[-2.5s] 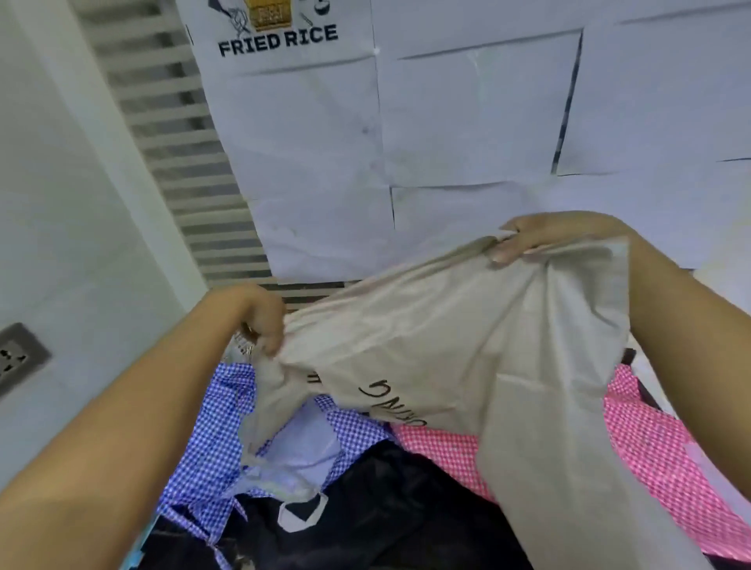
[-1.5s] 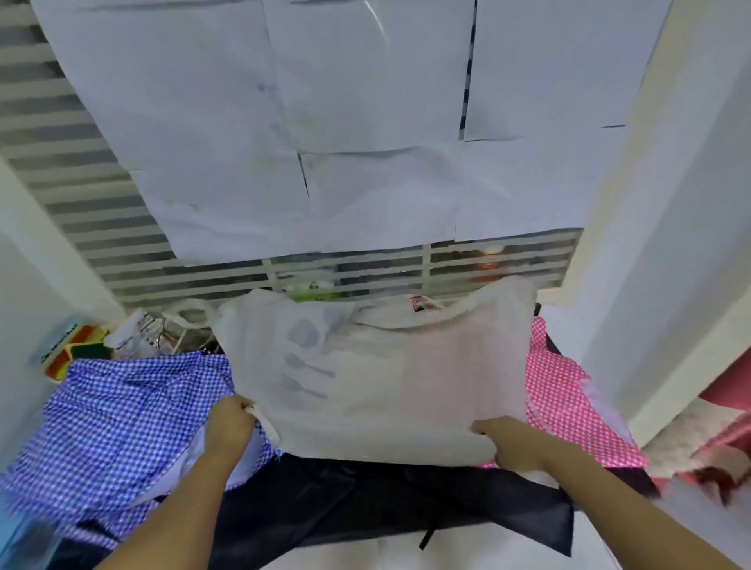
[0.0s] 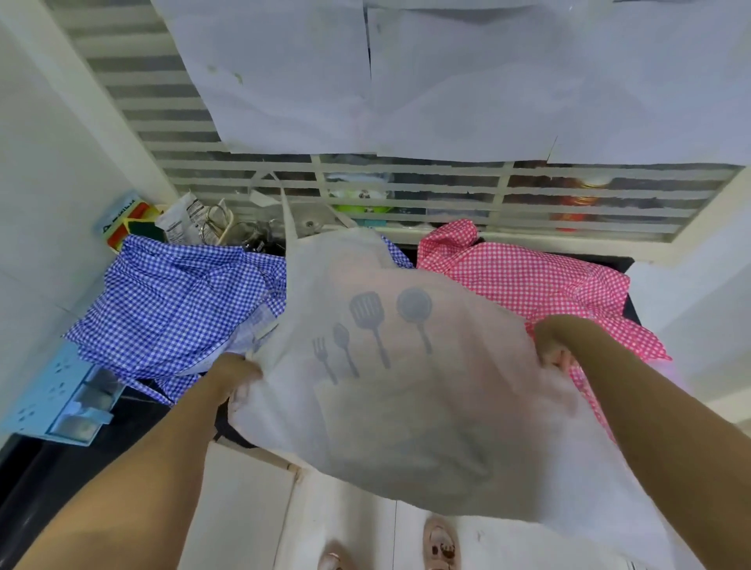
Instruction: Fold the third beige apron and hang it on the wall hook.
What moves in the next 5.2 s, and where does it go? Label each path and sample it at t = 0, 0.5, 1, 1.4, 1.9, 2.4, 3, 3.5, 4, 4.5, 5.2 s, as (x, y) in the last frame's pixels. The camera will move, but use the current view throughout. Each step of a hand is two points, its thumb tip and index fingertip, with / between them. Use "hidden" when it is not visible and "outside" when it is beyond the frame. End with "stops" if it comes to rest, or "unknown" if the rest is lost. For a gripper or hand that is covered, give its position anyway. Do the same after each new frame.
beige apron with utensil print: (417, 388) (400, 381) (409, 373) (451, 341) (454, 361) (449, 356) (450, 378) (458, 438) (466, 346) (458, 350) (462, 435)
left hand: (258, 375)/(253, 385) (274, 353)/(276, 366) (311, 320)/(306, 322) (351, 258)/(341, 233) (445, 402)/(436, 334) (437, 405)/(440, 376) (350, 457)/(355, 451) (360, 426)/(357, 420) (405, 302)/(401, 302) (397, 411)/(408, 373) (403, 508)/(395, 445)
right hand: (546, 369)/(554, 366) (441, 324)/(464, 303) (441, 249)/(438, 253) (519, 193)/(518, 195) (506, 287)/(506, 267) (512, 541)/(485, 451) (536, 494)/(525, 474) (596, 466)/(596, 466) (561, 328)/(573, 317) (529, 404)/(522, 367) (540, 497)/(533, 509)

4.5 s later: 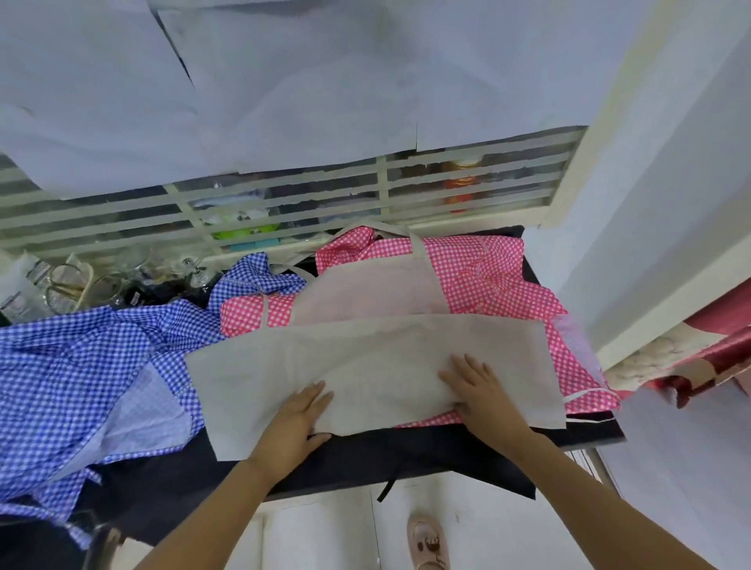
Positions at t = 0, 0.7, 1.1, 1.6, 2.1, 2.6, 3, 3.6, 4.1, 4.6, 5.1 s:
beige apron with utensil print: (375, 358) (373, 465) outside (366, 499) (376, 450) (379, 442) (383, 439) (386, 436) (374, 375) (373, 355) (370, 353)
left hand: (326, 441)/(330, 396) outside/(305, 498) outside (197, 473)/(211, 469) (273, 422)/(265, 436) (271, 414)/(266, 411) (299, 405)/(282, 403) (304, 403)/(281, 412) (279, 282)/(255, 284) (349, 322)/(324, 301) (264, 311)/(242, 291)
right hand: (452, 396)/(439, 360) (464, 502)/(461, 515) outside (517, 432)/(504, 425) (440, 399)/(446, 408) (428, 371)/(437, 372) (424, 365)/(431, 366) (423, 368)/(427, 365) (425, 257)/(426, 255) (409, 248)/(412, 238) (380, 389)/(376, 361)

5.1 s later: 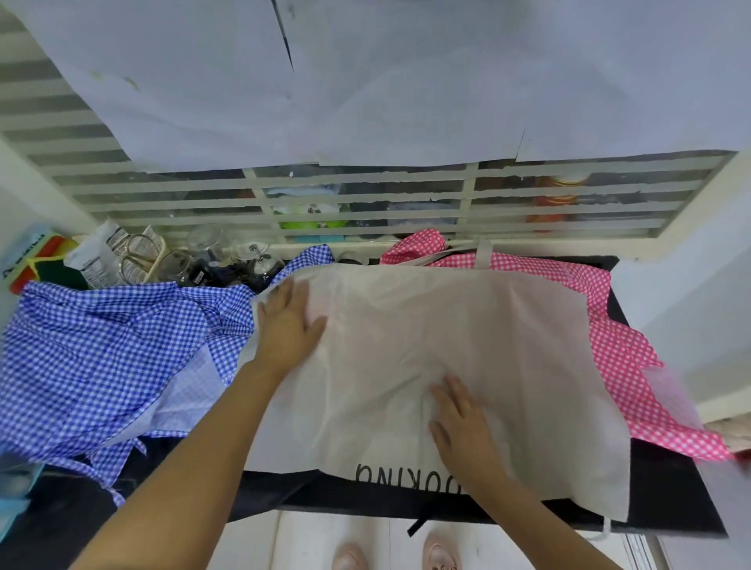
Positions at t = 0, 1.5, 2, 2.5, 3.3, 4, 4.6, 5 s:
beige apron with utensil print: (428, 376) (414, 394) (409, 415) (411, 413) (402, 406) (337, 425) (318, 410) (312, 402)
left hand: (324, 313)/(304, 287) (242, 464)/(246, 472) (209, 482)/(193, 479) (318, 385)/(326, 359) (406, 494)/(421, 445) (401, 408)/(388, 380) (259, 371)/(259, 371) (249, 348)/(251, 350)
right hand: (435, 419)/(433, 386) (612, 494)/(604, 502) (609, 524)/outside (485, 458)/(505, 416) (592, 512)/(596, 555) (406, 473)/(374, 422) (292, 516)/(268, 468) outside/(353, 501)

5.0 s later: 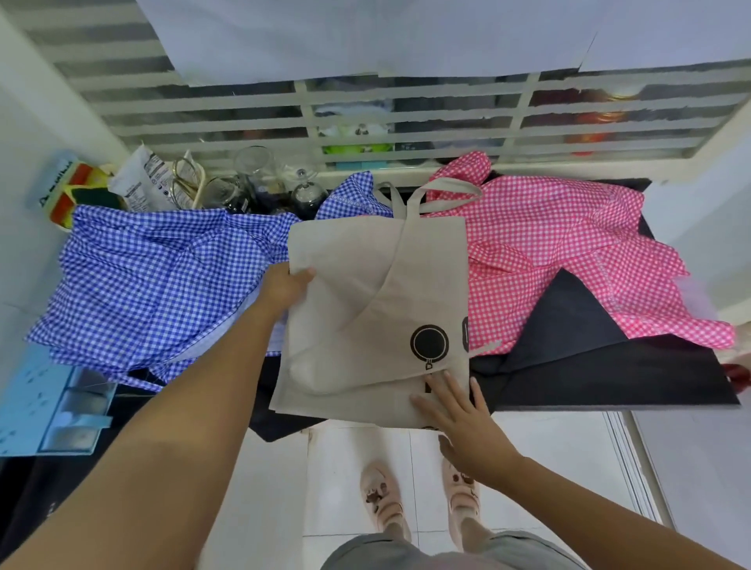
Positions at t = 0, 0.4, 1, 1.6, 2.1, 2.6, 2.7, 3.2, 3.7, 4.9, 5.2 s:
beige apron with utensil print: (375, 317) (371, 314) (367, 314) (371, 318) (397, 318) (406, 343) (404, 345) (403, 332) (404, 335) (529, 317) (528, 334)
left hand: (312, 269)/(310, 273) (302, 249)/(296, 265) (373, 382)/(377, 352) (220, 361)/(174, 348) (344, 406)/(370, 365) (383, 397)/(369, 402) (381, 364)/(368, 372) (361, 286)/(353, 296) (377, 293)/(366, 305) (452, 381)/(492, 337) (458, 379)/(515, 358)
right hand: (449, 456)/(420, 401) (426, 442)/(409, 398) (432, 452)/(404, 401) (453, 434)/(412, 391) (486, 415)/(446, 371) (482, 405)/(464, 377) (482, 374)/(473, 369) (488, 333)/(494, 348) (463, 304)/(473, 293) (534, 387)/(524, 377) (624, 371)/(588, 363)

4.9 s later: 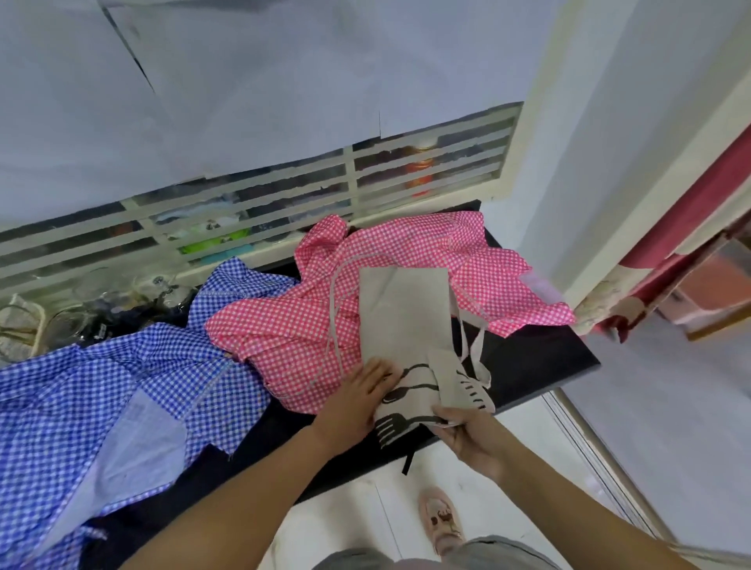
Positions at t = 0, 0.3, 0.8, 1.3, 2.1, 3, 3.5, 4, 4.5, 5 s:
beige apron with utensil print: (413, 350) (415, 367) (415, 374) (415, 375) (415, 370) (417, 376) (412, 371) (416, 369) (421, 369) (413, 373)
left hand: (368, 437)/(391, 378) (372, 432)/(415, 392) (373, 432)/(421, 394) (377, 435)/(416, 390) (376, 428)/(408, 386) (382, 372)/(385, 382) (377, 371)/(343, 337) (390, 323)/(376, 329) (428, 393)/(400, 350) (433, 408)/(398, 357)
right hand: (432, 417)/(423, 410) (491, 376)/(470, 376) (447, 343)/(443, 345) (541, 324)/(548, 327) (485, 392)/(449, 369) (452, 358)/(452, 373) (444, 347)/(450, 364) (446, 347)/(460, 362) (455, 348)/(444, 322) (453, 410)/(423, 377)

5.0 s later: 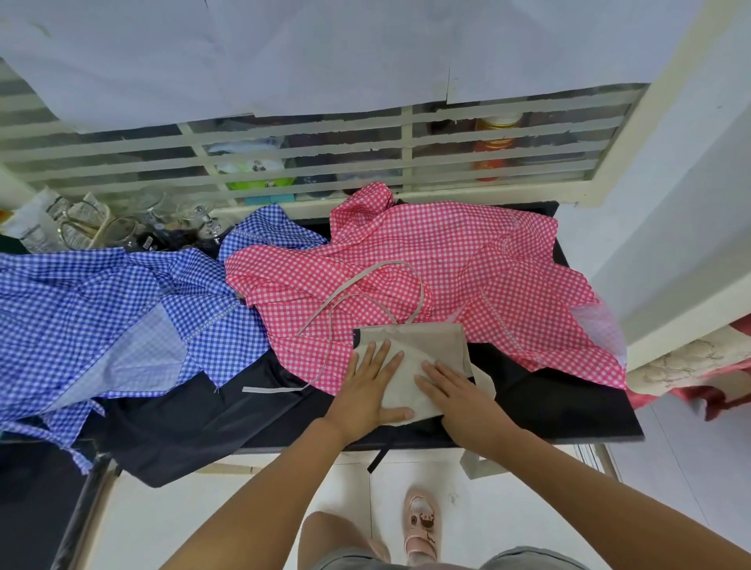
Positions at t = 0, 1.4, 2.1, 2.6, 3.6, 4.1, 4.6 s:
beige apron with utensil print: (411, 371) (413, 392) (432, 360) (437, 359) (478, 329) (521, 329) (506, 320)
left hand: (417, 415)/(401, 349) (386, 393)/(366, 364) (421, 368)/(424, 370) (437, 348)/(461, 361) (468, 325)/(493, 307) (507, 351)/(527, 323) (502, 294)/(505, 283)
right hand: (442, 424)/(421, 378) (451, 374)/(472, 362) (428, 412)/(402, 350) (428, 419)/(402, 379) (469, 300)/(473, 305) (517, 286)/(532, 284) (510, 309)/(514, 293)

